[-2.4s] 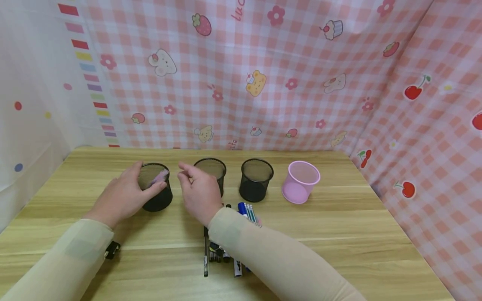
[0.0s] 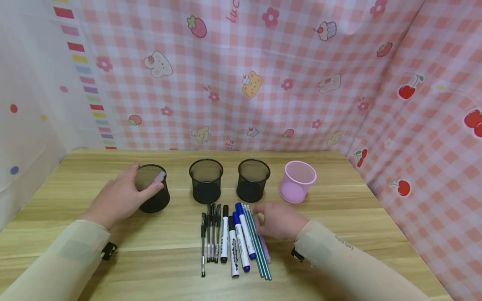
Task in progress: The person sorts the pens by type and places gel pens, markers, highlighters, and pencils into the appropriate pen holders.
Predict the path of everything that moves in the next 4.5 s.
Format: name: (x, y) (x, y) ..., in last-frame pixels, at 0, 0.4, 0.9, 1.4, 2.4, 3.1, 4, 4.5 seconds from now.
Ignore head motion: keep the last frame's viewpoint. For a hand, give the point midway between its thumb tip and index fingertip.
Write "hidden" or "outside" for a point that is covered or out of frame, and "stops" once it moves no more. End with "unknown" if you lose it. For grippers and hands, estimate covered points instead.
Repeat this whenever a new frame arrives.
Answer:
pink-purple highlighter: (264, 242) (270, 243) (271, 243) (271, 242) (270, 239) (268, 231) (262, 218) (253, 206)
right hand: (253, 219) (255, 222) (262, 224) (262, 224) (258, 220) (256, 213) (254, 199) (250, 189)

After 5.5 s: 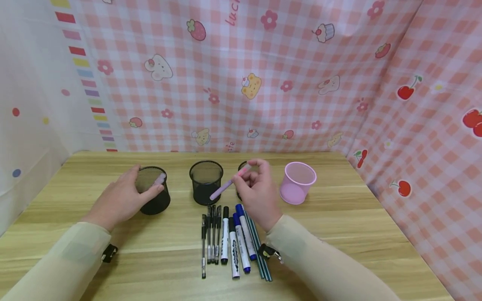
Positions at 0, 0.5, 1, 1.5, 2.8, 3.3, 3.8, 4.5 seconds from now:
pink-purple highlighter: (230, 182) (217, 172) (202, 168) (187, 171) (174, 173) (169, 176) (164, 179) (161, 182)
right hand: (238, 169) (228, 160) (214, 158) (200, 160) (188, 162) (183, 166) (181, 168) (177, 173)

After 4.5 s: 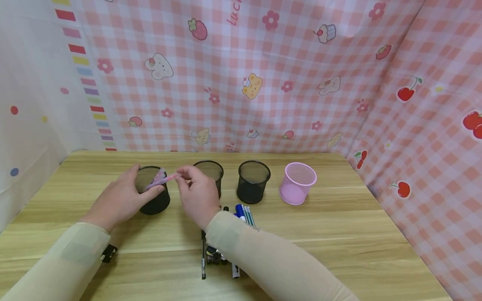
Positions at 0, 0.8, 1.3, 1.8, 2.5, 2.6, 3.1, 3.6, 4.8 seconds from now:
teal striped pencil: (268, 271) (268, 271) (268, 271) (268, 271) (268, 271) (268, 271) (268, 271) (263, 244) (269, 249)
right hand: (177, 173) (177, 176) (186, 179) (210, 191) (238, 200) (241, 200) (247, 207) (248, 210) (250, 214)

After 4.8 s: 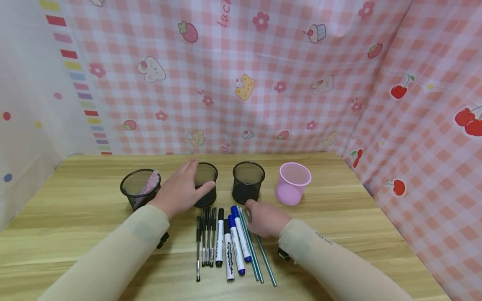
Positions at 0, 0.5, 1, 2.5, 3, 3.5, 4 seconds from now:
teal striped pencil: (263, 250) (263, 252) (265, 255) (249, 174) (244, 167) (239, 165) (229, 171)
right hand: (246, 215) (248, 217) (250, 219) (273, 157) (269, 152) (261, 153) (252, 158)

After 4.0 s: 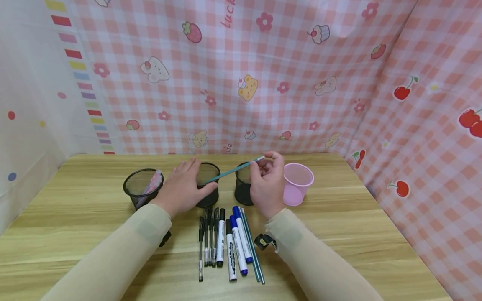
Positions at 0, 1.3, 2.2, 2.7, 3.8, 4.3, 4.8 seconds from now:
teal striped pencil: (233, 171) (219, 178) (219, 177) stops
right hand: (255, 158) (239, 167) (238, 167) (238, 165) (237, 177) (240, 210) (241, 213)

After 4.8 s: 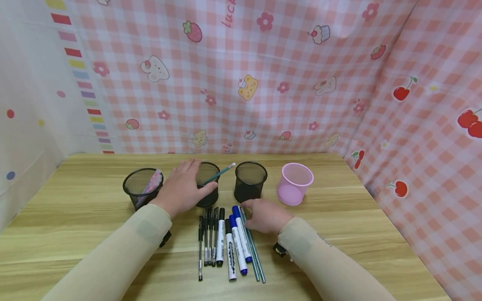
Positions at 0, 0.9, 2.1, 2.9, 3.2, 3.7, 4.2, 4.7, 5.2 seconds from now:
teal striped pencil: (254, 245) (262, 245) (254, 225) (255, 173) (255, 162) (243, 161) (232, 167) (224, 170) (217, 176)
right hand: (241, 212) (244, 214) (247, 190) (273, 156) (274, 149) (263, 145) (251, 151) (243, 156) (239, 159)

